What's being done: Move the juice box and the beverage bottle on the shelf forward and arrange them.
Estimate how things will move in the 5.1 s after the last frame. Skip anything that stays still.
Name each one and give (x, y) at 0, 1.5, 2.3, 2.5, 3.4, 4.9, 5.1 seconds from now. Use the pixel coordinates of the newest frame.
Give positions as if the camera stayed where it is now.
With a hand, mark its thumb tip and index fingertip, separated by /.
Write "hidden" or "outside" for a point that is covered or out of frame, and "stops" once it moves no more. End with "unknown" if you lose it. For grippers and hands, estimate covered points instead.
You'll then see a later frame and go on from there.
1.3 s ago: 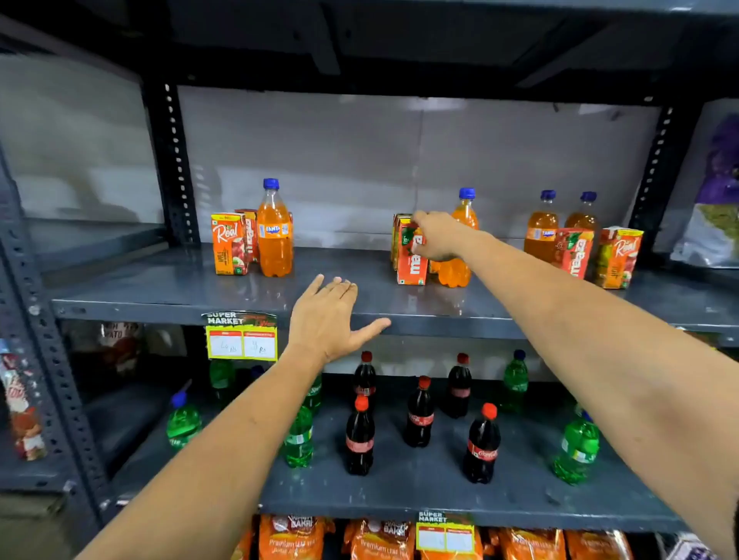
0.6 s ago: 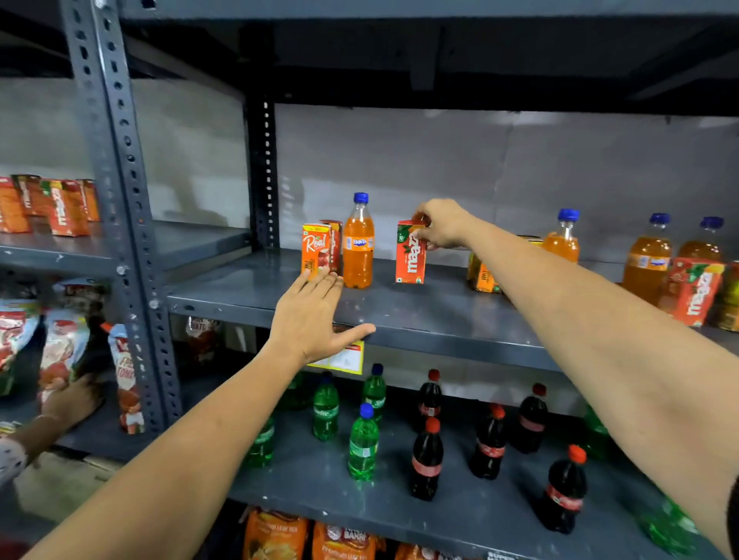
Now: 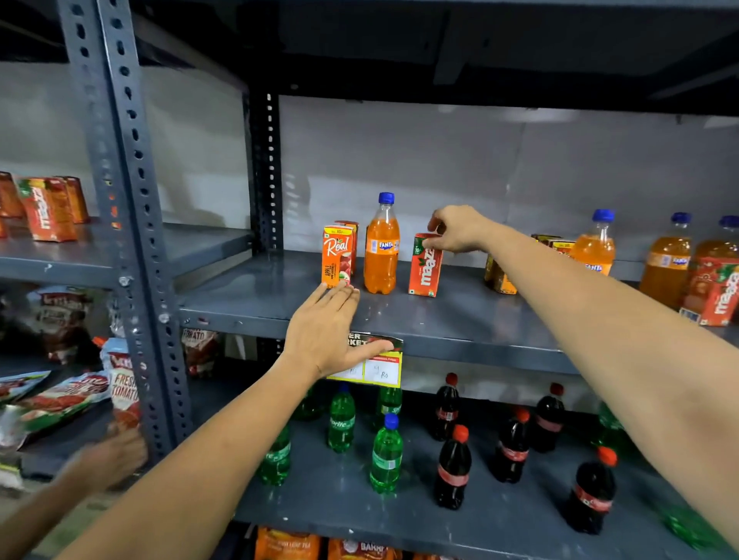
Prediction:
orange Fanta bottle: (382, 248) (632, 276) (689, 278) stops
red Maaza juice box: (712, 292) (712, 292) (712, 292) (712, 292) (669, 311) (380, 267) (380, 267)
left hand: (385, 342)/(348, 293) (628, 387)/(542, 322) (715, 377)/(611, 334) (695, 378)/(599, 325) (478, 357)/(411, 315) (316, 334)/(291, 291) (317, 334)/(288, 290)
right hand: (422, 239)/(432, 227) (632, 219)/(653, 226) (700, 239)/(703, 226) (727, 265)/(710, 230) (674, 285)/(651, 270) (329, 240)/(333, 223) (338, 240)/(343, 224)

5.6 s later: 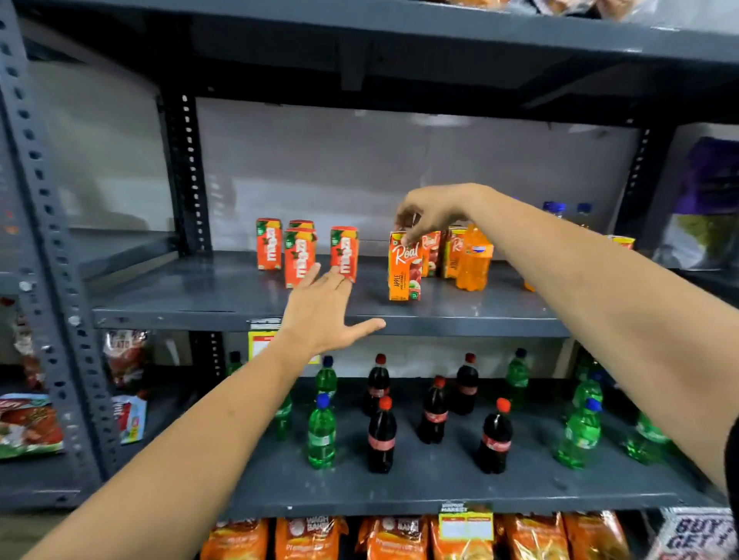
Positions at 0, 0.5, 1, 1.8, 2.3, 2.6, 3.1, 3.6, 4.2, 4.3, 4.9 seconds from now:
orange Real juice box: (404, 266) (438, 259) stops
orange Fanta bottle: (475, 252) (475, 252) (475, 252) (599, 252) (595, 260) stops
orange Real juice box: (621, 242) (621, 242) (621, 242) (621, 242) (621, 242) (621, 242) (653, 275) (558, 261) (490, 262) (492, 262) (482, 263)
left hand: (389, 320)/(348, 288) (446, 319)/(394, 299) (477, 316)/(421, 300) (615, 316)/(538, 295) (611, 314)/(536, 298) (577, 312)/(504, 297) (562, 318)/(489, 304) (525, 313)/(460, 299) (525, 313)/(461, 313) (527, 313)/(460, 311) (400, 313)/(347, 290)
right hand: (408, 241)/(405, 228) (441, 240)/(439, 227) (469, 215)/(470, 201) (602, 216)/(598, 211) (617, 218)/(612, 213) (630, 232)/(617, 227) (660, 254)/(648, 249) (563, 237)/(550, 230) (493, 246)/(487, 232) (492, 247)/(487, 232) (394, 221)/(398, 208)

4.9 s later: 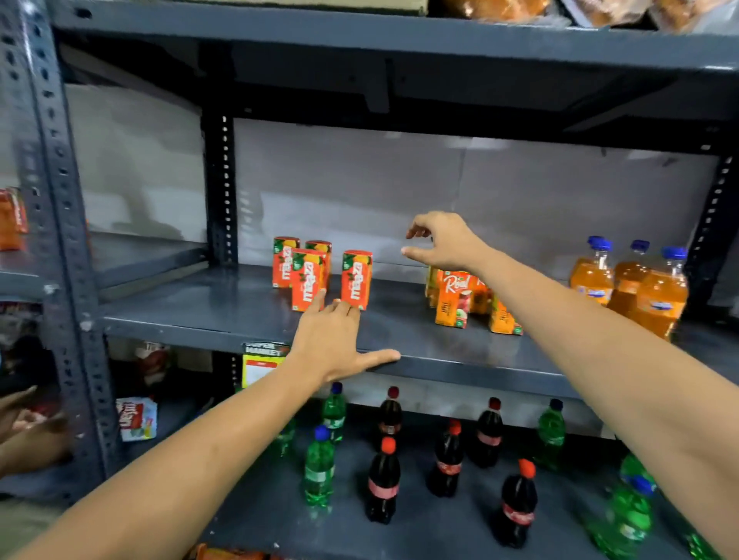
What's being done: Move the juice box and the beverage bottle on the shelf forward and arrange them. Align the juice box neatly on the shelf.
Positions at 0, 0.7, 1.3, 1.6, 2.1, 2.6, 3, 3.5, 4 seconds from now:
red Maaza juice box: (356, 278) (356, 278) (356, 278) (356, 279) (338, 280) (310, 278) stops
red Maaza juice box: (308, 279) (281, 275) (268, 274) stops
left hand: (398, 353)/(349, 318) (275, 349)/(257, 315) (267, 275)/(249, 244) (268, 274)/(250, 243) (266, 276)/(261, 245) (265, 275)/(258, 244) (267, 275)/(262, 244) (267, 275)/(262, 244) (262, 265)/(243, 239)
right hand: (403, 249)/(411, 235) (277, 262)/(286, 247) (354, 259)/(372, 239) (363, 265)/(386, 254) (339, 272)/(351, 263) (314, 269)/(326, 260) (316, 270)/(329, 259) (316, 271)/(331, 258) (336, 269)/(348, 264)

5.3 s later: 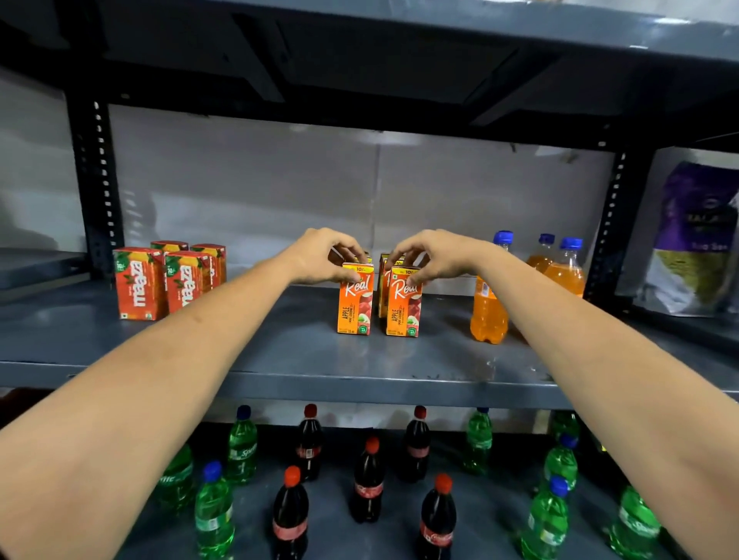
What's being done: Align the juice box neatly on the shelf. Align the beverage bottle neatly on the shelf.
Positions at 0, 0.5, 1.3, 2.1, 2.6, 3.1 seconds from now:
orange Fanta bottle: (491, 296) (491, 296) (491, 296) (491, 296) (498, 292) (527, 290)
orange Fanta bottle: (565, 276) (565, 276) (565, 276) (565, 276) (561, 298) (577, 293)
orange Real juice box: (404, 301) (399, 300) (400, 301) (403, 286) stops
left hand: (360, 282)/(366, 264) (359, 287)/(362, 263) (360, 288)/(359, 259) (510, 264)/(484, 229) (518, 272)/(492, 249) (545, 271)/(513, 247)
right hand: (405, 280)/(385, 265) (400, 280)/(386, 260) (404, 285)/(394, 260) (584, 259)/(597, 243) (563, 282)/(571, 266) (582, 279)/(579, 263)

